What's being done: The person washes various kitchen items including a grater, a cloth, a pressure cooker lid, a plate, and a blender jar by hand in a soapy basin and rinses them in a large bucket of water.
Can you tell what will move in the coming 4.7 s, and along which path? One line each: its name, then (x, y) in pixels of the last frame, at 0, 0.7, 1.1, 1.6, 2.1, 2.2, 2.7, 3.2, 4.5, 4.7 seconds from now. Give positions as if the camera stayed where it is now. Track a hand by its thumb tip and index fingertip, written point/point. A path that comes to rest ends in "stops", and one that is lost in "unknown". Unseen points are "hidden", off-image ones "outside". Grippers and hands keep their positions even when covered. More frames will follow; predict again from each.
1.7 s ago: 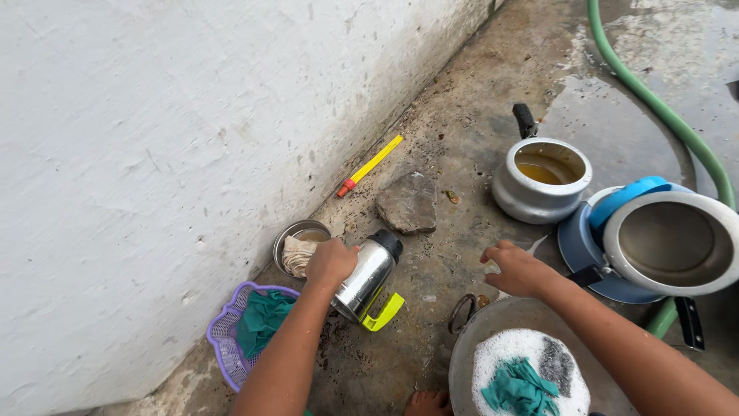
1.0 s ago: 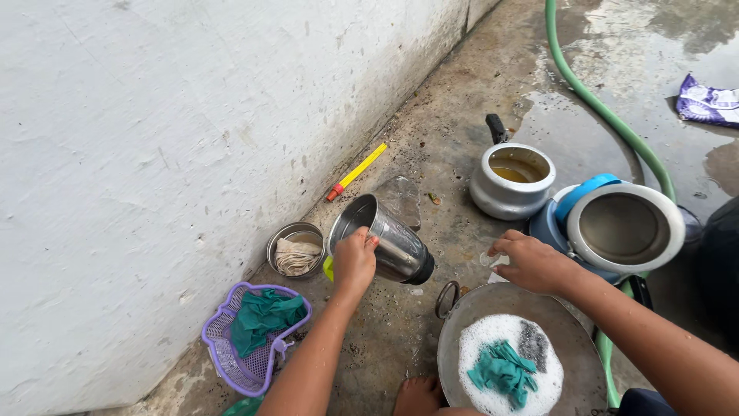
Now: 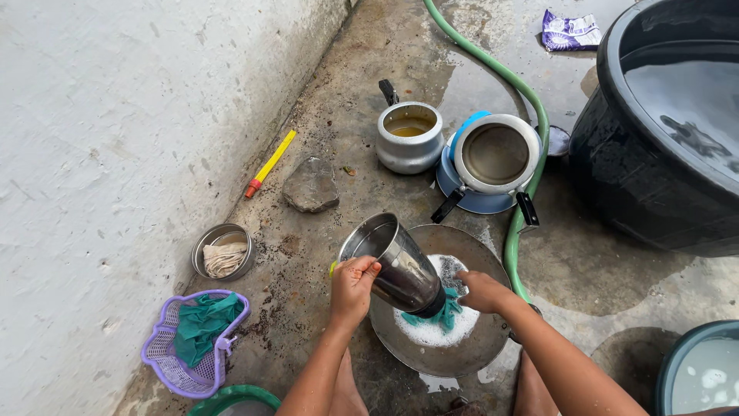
steel blender jar with yellow-green handle: (395, 266) (445, 273) (439, 247) (404, 191) (361, 159) (373, 168) (429, 246) (432, 277) (441, 282) (438, 284)
soapy teal washing cloth: (439, 312) (439, 312) (439, 312) (439, 312) (439, 312) (439, 312) (440, 303) hidden (462, 255) (455, 268)
left hand: (380, 262)/(379, 266) (439, 319)/(446, 314) (440, 295)/(451, 296) (345, 197)/(350, 198) (299, 174)/(298, 169) (307, 171)/(307, 169) (415, 263)/(420, 267) (400, 299)/(404, 298) (431, 307)/(424, 304) (422, 270)/(411, 270)
right hand: (460, 302)/(452, 280) (454, 284)/(452, 233) (462, 287)/(456, 240) (522, 262)/(514, 247) (517, 260)/(511, 255) (498, 263)/(495, 254) (424, 325)/(430, 296) (441, 316)/(438, 291) (453, 242)/(457, 248) (446, 253)/(449, 262)

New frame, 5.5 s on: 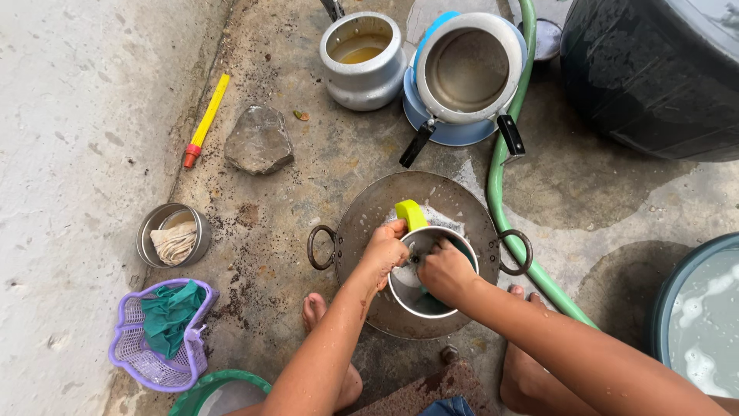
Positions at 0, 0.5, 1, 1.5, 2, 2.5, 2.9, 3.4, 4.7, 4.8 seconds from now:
steel blender jar with yellow-green handle: (427, 268) (408, 244) (402, 236) (405, 243) (402, 249) (399, 243) (404, 242) (405, 247) (411, 243) (414, 242)
soapy teal washing cloth: (436, 298) (388, 252) (418, 245) (447, 238) (435, 231) (423, 223) (394, 236) (396, 233) (411, 275) (457, 230)
left hand: (407, 256)/(423, 231) (387, 272)/(386, 226) (457, 263)/(426, 239) (409, 253)/(394, 250) (370, 239)/(369, 244) (360, 233)/(355, 241) (364, 248)/(362, 253) (362, 244)/(353, 255) (374, 252)/(367, 262) (376, 248)/(368, 260)
right hand: (434, 281)/(439, 281) (405, 262)/(406, 245) (402, 260)/(395, 250) (415, 268)/(409, 255) (372, 251)/(376, 256) (396, 254)/(401, 244) (388, 247)/(393, 241) (413, 265)/(410, 243) (400, 256)/(405, 255) (423, 267)/(426, 257)

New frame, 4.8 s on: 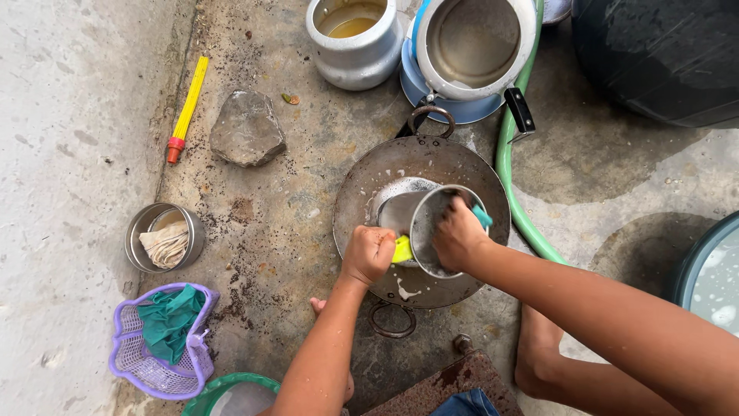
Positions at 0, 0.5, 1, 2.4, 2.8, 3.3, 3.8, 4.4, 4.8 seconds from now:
steel blender jar with yellow-green handle: (430, 229) (434, 239) (437, 238) (437, 224) (451, 223) (451, 230) (448, 236) (455, 246) (446, 234)
soapy teal washing cloth: (480, 216) (457, 214) (433, 231) (437, 211) (444, 207) (451, 216) (461, 258) (447, 242) (444, 257)
left hand: (389, 238)/(381, 250) (391, 245)/(380, 255) (392, 243)/(382, 252) (390, 231)/(386, 241) (399, 226)/(401, 237) (404, 236)/(401, 246) (403, 241)/(396, 252) (408, 256)/(397, 264) (441, 289)/(416, 278)
right hand: (441, 253)/(443, 242) (430, 241)/(430, 225) (437, 247)/(444, 248) (415, 234)/(431, 226) (437, 238)/(444, 243) (454, 241)/(437, 229) (465, 245)/(464, 244) (435, 264)/(449, 256) (431, 256)/(420, 232)

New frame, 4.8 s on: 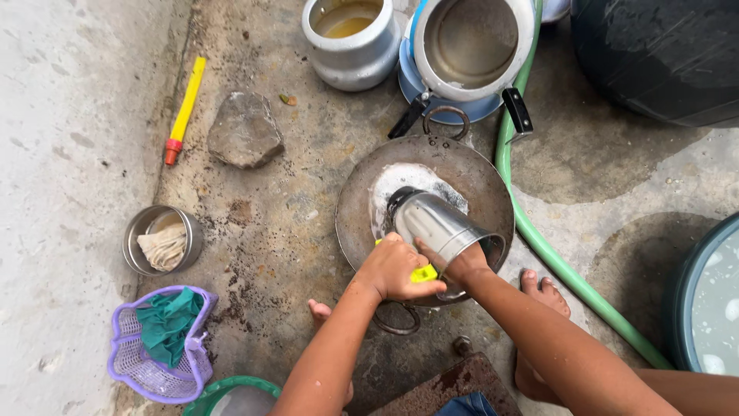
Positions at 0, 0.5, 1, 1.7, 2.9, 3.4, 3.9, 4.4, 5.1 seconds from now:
steel blender jar with yellow-green handle: (441, 235) (430, 232) (413, 195) (370, 61) (366, 159) (384, 184) (367, 193) (351, 151) (343, 128)
soapy teal washing cloth: (440, 257) (437, 276) (435, 228) (454, 70) hidden (424, 229) hidden hidden hidden
left hand: (437, 288)/(412, 278) (421, 303)/(401, 289) (417, 271)/(388, 256) (423, 189)/(378, 190) (400, 228)/(363, 210) (388, 242)/(350, 230) (380, 271)/(333, 236) (379, 246)/(338, 227) (356, 244)/(334, 238)
right hand: (428, 257)/(417, 233) (408, 266)/(417, 248) (444, 235)/(440, 211) (467, 9)/outside (389, 148)/(372, 139) (389, 159)/(391, 174) (341, 178)/(333, 185) (383, 143)/(353, 136) (380, 196)/(369, 172)

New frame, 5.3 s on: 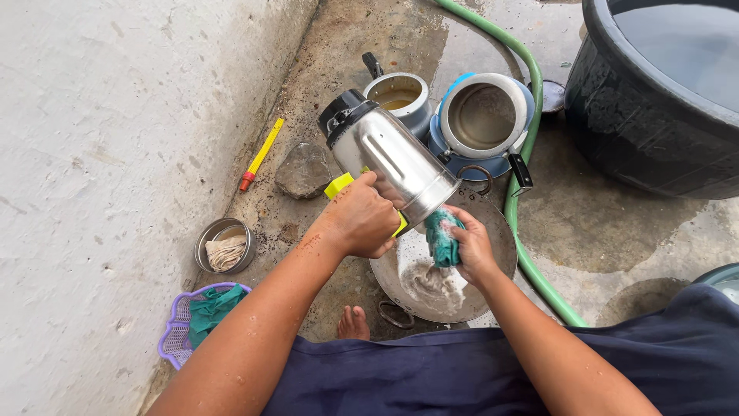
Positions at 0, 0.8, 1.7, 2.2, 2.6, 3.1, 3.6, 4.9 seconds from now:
steel blender jar with yellow-green handle: (388, 162) (369, 150) (395, 156) (476, 191) (448, 186) (434, 189) (465, 208) (418, 200)
soapy teal washing cloth: (443, 238) (439, 208) (474, 223) (434, 147) (475, 142) (446, 182) (504, 162) (460, 235)
left hand: (386, 242)/(373, 226) (369, 226)/(349, 212) (384, 171)/(366, 175) (418, 190)/(427, 188) (395, 201)/(402, 197) (414, 215)/(418, 214) (401, 219)/(401, 210) (412, 244)/(415, 239)
right hand: (446, 229)/(439, 210) (425, 214)/(439, 207) (481, 208)/(463, 206) (425, 179)/(419, 144) (471, 110)/(472, 119) (439, 193)/(447, 161) (485, 132)/(473, 152) (469, 216)/(458, 223)

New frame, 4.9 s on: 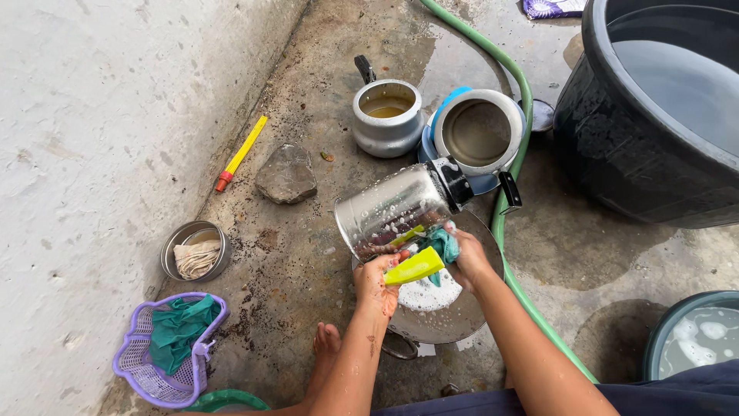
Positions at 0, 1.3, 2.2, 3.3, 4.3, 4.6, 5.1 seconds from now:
steel blender jar with yellow-green handle: (398, 210) (426, 237) (427, 213) (392, 207) (435, 294) stops
soapy teal washing cloth: (439, 245) (414, 248) (462, 272) (409, 291) (421, 292) (417, 281) (423, 283)
left hand: (392, 256)/(395, 251) (411, 237)/(391, 225) (398, 233)/(383, 202) (359, 221)/(353, 198) (402, 299)/(409, 254) (404, 294)/(414, 252) (409, 292)/(422, 258)
right hand: (447, 226)/(436, 232) (407, 250)/(410, 240) (456, 273)/(474, 250) (419, 278)/(403, 273) (420, 293)/(426, 271) (432, 286)/(427, 268) (415, 295)/(423, 292)

